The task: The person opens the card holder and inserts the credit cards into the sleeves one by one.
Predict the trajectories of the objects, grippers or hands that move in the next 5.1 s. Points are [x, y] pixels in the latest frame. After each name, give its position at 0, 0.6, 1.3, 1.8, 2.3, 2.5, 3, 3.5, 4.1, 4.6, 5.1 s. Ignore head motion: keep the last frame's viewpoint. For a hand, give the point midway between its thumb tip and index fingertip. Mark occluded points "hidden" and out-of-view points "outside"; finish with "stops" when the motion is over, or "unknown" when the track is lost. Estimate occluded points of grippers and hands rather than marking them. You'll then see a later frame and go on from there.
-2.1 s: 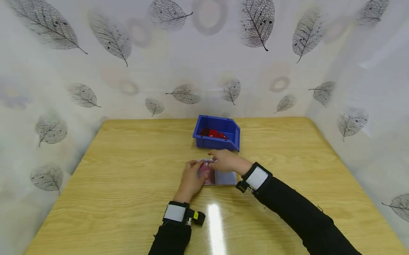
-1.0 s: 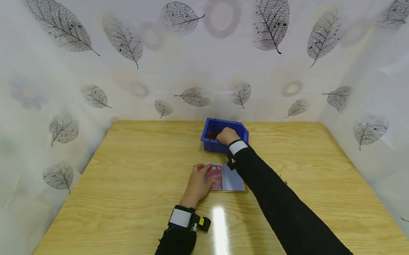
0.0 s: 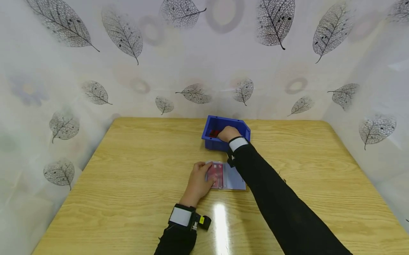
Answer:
red VIP credit card: hidden hidden [217, 134] [231, 132] [227, 169] [226, 169] [222, 173] [222, 174] [224, 174] [237, 176] [237, 176]
right hand: [222, 137] [222, 134] [220, 135] [236, 120] [232, 157] [233, 159] [240, 177] stops

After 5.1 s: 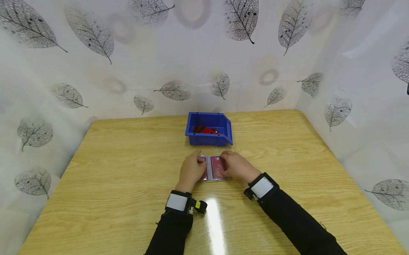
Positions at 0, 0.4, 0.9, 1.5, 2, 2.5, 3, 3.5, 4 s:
red VIP credit card: [219, 167] [219, 167] [217, 167] [202, 166] hidden hidden hidden hidden hidden
left hand: [203, 157] [194, 164] [193, 165] [191, 161] [193, 163] stops
right hand: [220, 166] [218, 166] [214, 164] [196, 159] [196, 166] [197, 136] [202, 129] stops

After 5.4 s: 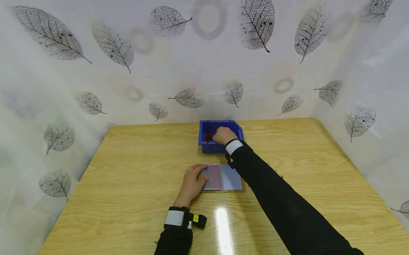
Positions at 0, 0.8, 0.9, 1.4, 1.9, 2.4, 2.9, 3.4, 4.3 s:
red credit card with black stripe: hidden [212, 135] [214, 133] [225, 125] [232, 166] [228, 177] [227, 179] [228, 181] [228, 183]
right hand: [216, 139] [216, 133] [218, 132] [230, 126] [239, 167] [235, 178] [234, 180] [235, 182] [235, 183]

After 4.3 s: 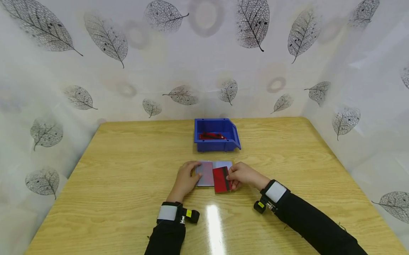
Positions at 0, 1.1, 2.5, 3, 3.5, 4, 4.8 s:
red credit card with black stripe: [222, 180] [224, 187] [216, 171] [209, 172] [206, 173] stops
right hand: [229, 179] [232, 186] [223, 170] [215, 171] [211, 176] [210, 173] [204, 139]

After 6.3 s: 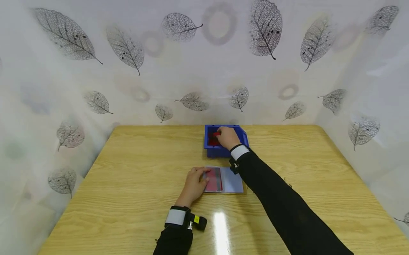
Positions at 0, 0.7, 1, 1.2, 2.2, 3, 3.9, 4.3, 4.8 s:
red credit card with black stripe: [216, 136] [237, 135] [231, 154] [224, 166] [218, 176] [220, 177] [221, 181] [225, 177] [234, 178]
left hand: [209, 174] [210, 173] [214, 165] [215, 162] [212, 169] [214, 170] [215, 174] [219, 170] [226, 172]
right hand: [216, 134] [239, 129] [235, 150] [230, 164] [237, 180] stops

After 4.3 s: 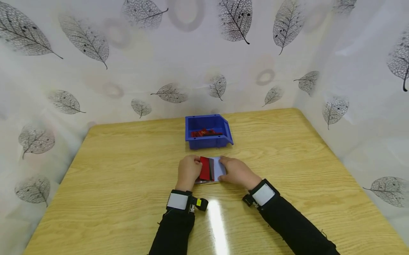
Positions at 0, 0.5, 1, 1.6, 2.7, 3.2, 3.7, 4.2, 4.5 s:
red credit card with black stripe: [206, 169] [216, 168] [216, 170] [214, 169] hidden hidden hidden hidden hidden
left hand: [201, 162] [207, 164] [199, 161] [193, 167] [191, 165] stops
right hand: [219, 169] [219, 169] [217, 168] [211, 165] [191, 164] [197, 130] [198, 135] [202, 136] [203, 135]

